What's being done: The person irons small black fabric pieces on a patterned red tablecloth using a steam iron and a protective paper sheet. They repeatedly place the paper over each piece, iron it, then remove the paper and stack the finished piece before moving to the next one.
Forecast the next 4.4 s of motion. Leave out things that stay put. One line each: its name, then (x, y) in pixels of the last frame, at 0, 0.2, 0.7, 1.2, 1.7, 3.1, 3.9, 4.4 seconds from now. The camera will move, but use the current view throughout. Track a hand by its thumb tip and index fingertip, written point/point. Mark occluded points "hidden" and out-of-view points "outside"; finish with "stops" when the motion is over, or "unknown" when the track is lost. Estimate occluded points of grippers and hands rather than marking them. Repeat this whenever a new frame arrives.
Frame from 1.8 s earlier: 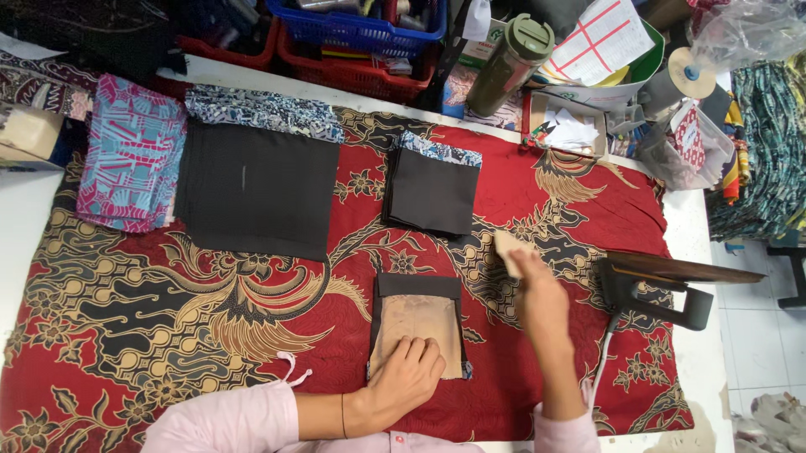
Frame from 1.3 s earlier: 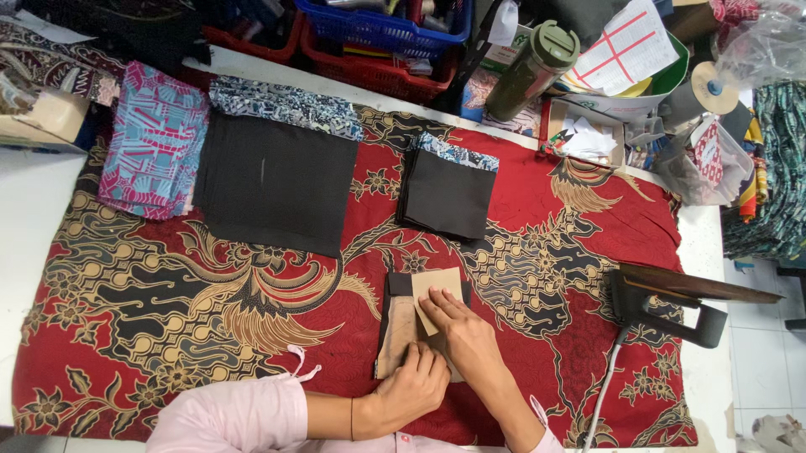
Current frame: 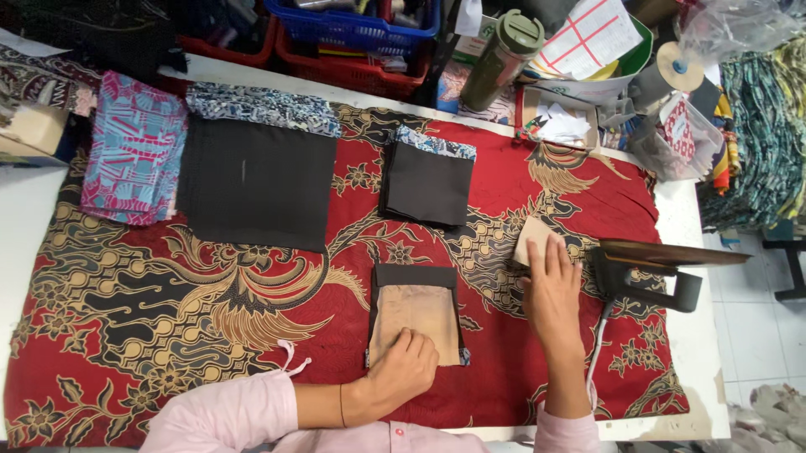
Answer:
large scorched cardboard template: (417, 322) (416, 320) (418, 330) (552, 205) (552, 183) stops
black fabric piece with blue patterned trim: (416, 276) (416, 276) (428, 283) (421, 318) (421, 318) (427, 293) (425, 175) (425, 183)
left hand: (423, 363)/(423, 347) (410, 346)/(415, 338) (378, 295)/(395, 287) (367, 331)/(362, 322) (367, 362)/(368, 354) (399, 284)/(399, 282) (403, 125)/(396, 132) (401, 134)/(409, 124)
right hand: (531, 277)/(530, 238) (454, 355)/(455, 326) (455, 369)/(447, 355) (565, 277)/(579, 259) (471, 326)/(470, 302) (477, 321)/(475, 313) (470, 148)/(473, 147) (466, 152)/(483, 138)

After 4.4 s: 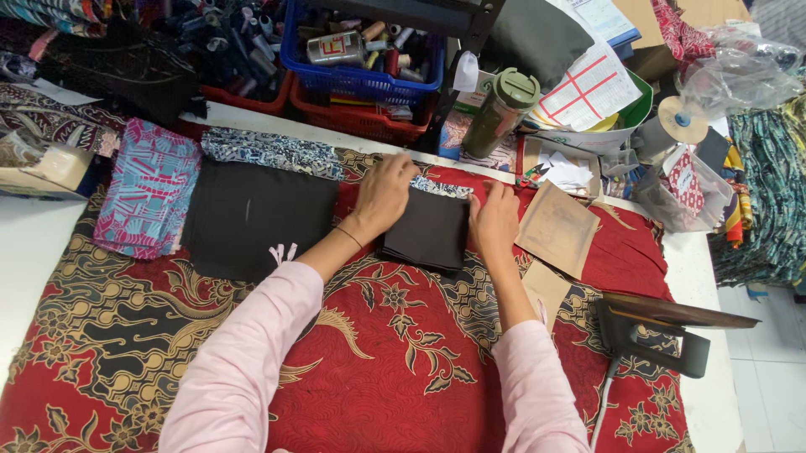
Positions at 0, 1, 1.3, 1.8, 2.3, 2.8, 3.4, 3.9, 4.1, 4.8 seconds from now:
large scorched cardboard template: (557, 229) (557, 229) (557, 229) (557, 229) (557, 229) (557, 229) (557, 229) (557, 229) (553, 224) (403, 353)
black fabric piece with blue patterned trim: (261, 214) (265, 221) (261, 226) (428, 371) (400, 336) (399, 344) (422, 321) (422, 337) (411, 346) (402, 303)
steam iron: (657, 332) (657, 332) (653, 329) (621, 334) (436, 377) (477, 409) (655, 350) (648, 359) stops
left hand: (405, 180)/(412, 171) (308, 166)/(309, 159) (311, 179)/(311, 176) (425, 312)/(413, 303) (390, 292)/(379, 283) (386, 292)/(374, 284) (433, 293)/(423, 284) (436, 398)/(432, 396) (420, 412)/(416, 408) (358, 356)/(356, 324)
right hand: (469, 198)/(485, 184) (560, 343)/(585, 323) (629, 362)/(677, 373) (627, 326)/(643, 334) (421, 382)/(446, 370) (469, 403)/(497, 391) (625, 373)/(650, 378) (559, 293)/(558, 271) (561, 278)/(561, 258) (435, 401)/(431, 396)

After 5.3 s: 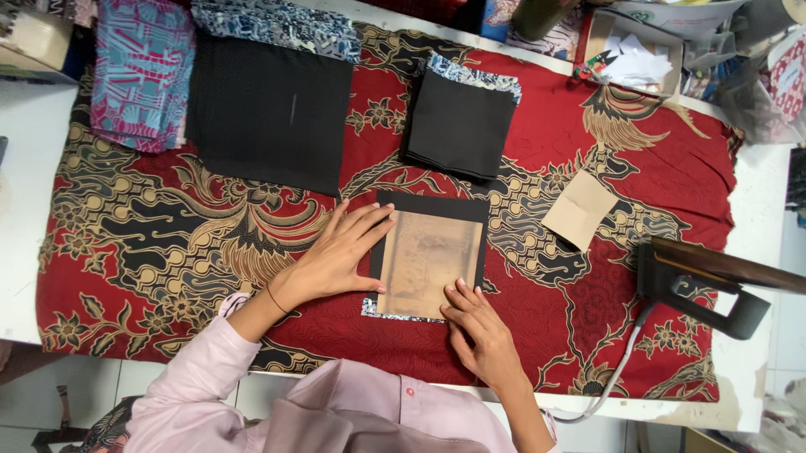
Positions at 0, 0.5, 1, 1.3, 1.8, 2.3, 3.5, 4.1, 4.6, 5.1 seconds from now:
left hand: (384, 294)/(392, 218) (384, 306)/(396, 224) (382, 306)/(395, 226) (380, 308)/(393, 231) stops
right hand: (451, 325)/(445, 307) (469, 316)/(464, 296) (466, 320)/(463, 299) (465, 321)/(462, 301) (466, 319)/(462, 298) (467, 320)/(464, 300) (466, 320)/(462, 300) (460, 331)/(465, 298) stops

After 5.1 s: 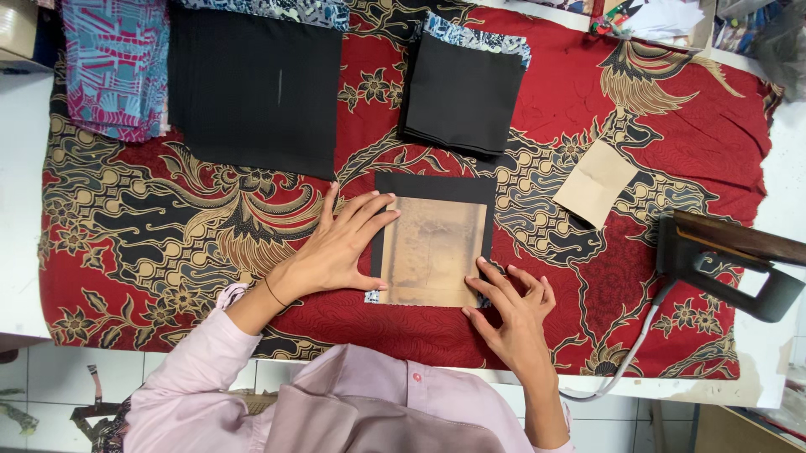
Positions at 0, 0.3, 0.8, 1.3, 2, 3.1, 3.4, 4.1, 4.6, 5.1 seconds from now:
steam iron: (730, 262) (730, 262) (730, 262) (730, 262) (682, 278) (504, 323) (503, 303) (496, 246) (506, 309) (781, 251)
left hand: (384, 290)/(395, 212) (385, 291)/(395, 214) (445, 292)/(477, 259) (462, 282)/(495, 266) (452, 292)/(487, 273) (452, 293)/(476, 274) (435, 284)/(460, 236) (430, 270)/(452, 228) (450, 252)/(493, 230) (454, 248)/(486, 233)
right hand: (465, 313)/(470, 280) (465, 312)/(471, 281) (476, 293)/(509, 264) (474, 312)/(486, 292) (684, 294)/(702, 299) (520, 318)/(552, 332) (519, 293)/(550, 306) (511, 229)/(544, 237) (514, 301)/(545, 310) (755, 276)/(784, 278)

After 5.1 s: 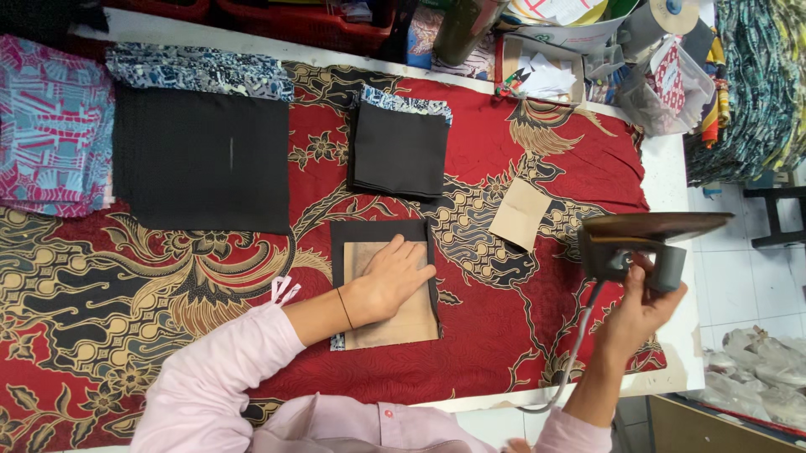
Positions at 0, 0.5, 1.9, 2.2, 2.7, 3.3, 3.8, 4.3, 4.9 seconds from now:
small tan paper card: (520, 213) (515, 210) (440, 227) (503, 229) (502, 237) stops
black fabric piece with blue patterned trim: (379, 232) (379, 232) (379, 232) (379, 232) (379, 232) (362, 228) (372, 228) (371, 231) (363, 231)
steam iron: (639, 247) (611, 241) (611, 241) (611, 241) (611, 241) (611, 241) (611, 241) (606, 236) (388, 371)
left hand: (402, 288)/(427, 270) (397, 289)/(425, 269) (374, 306)/(397, 244) (357, 308)/(377, 247) (296, 302)/(305, 282) (327, 331)/(319, 288) (334, 328)/(338, 269) (332, 308)/(333, 275) (334, 318)/(331, 279)
right hand: (631, 270)/(649, 268) (513, 249)/(525, 212) (462, 253)/(440, 229) (492, 269)/(484, 234) (372, 316)/(364, 277) (373, 314)/(365, 276) (382, 311)/(378, 280) (595, 251)/(616, 246) (396, 387)/(420, 361)

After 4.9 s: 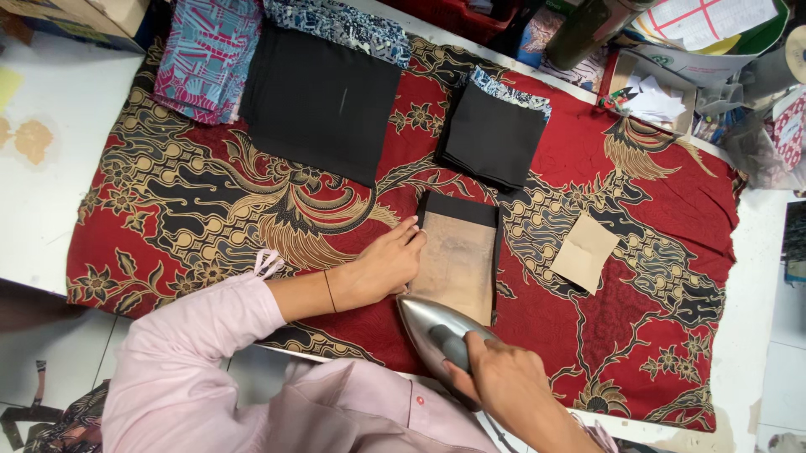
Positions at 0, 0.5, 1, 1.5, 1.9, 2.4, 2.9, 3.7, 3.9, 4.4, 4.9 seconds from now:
small tan paper card: (584, 253) (584, 253) (584, 253) (584, 253) (584, 253) (584, 253) (584, 253) (590, 249) (600, 231) (399, 249) (420, 220)
black fabric piece with blue patterned trim: (460, 209) (464, 210) (472, 210) (478, 210) (481, 208) (487, 199) stops
steam iron: (448, 345) (435, 327) (434, 302) (436, 286) (438, 267) (448, 251) (518, 271) (703, 217) stops
left hand: (400, 289)/(407, 252) (416, 247)/(422, 247) (429, 217)/(433, 221) (432, 212)/(441, 204) (458, 195)/(453, 196) (399, 282)/(410, 264) (405, 295)/(418, 273) (409, 293)/(429, 279) (407, 296)/(426, 278) (423, 320)/(421, 302) (441, 320)/(438, 296)
right hand: (448, 365)/(476, 350) (430, 337)/(458, 329) (435, 308)/(460, 307) (437, 286)/(464, 289) (439, 264)/(465, 267) (447, 235)/(474, 239) (535, 259)/(553, 253) (557, 288)/(577, 242) (584, 252)/(587, 224) (414, 272)/(391, 256) (433, 244)/(414, 221)

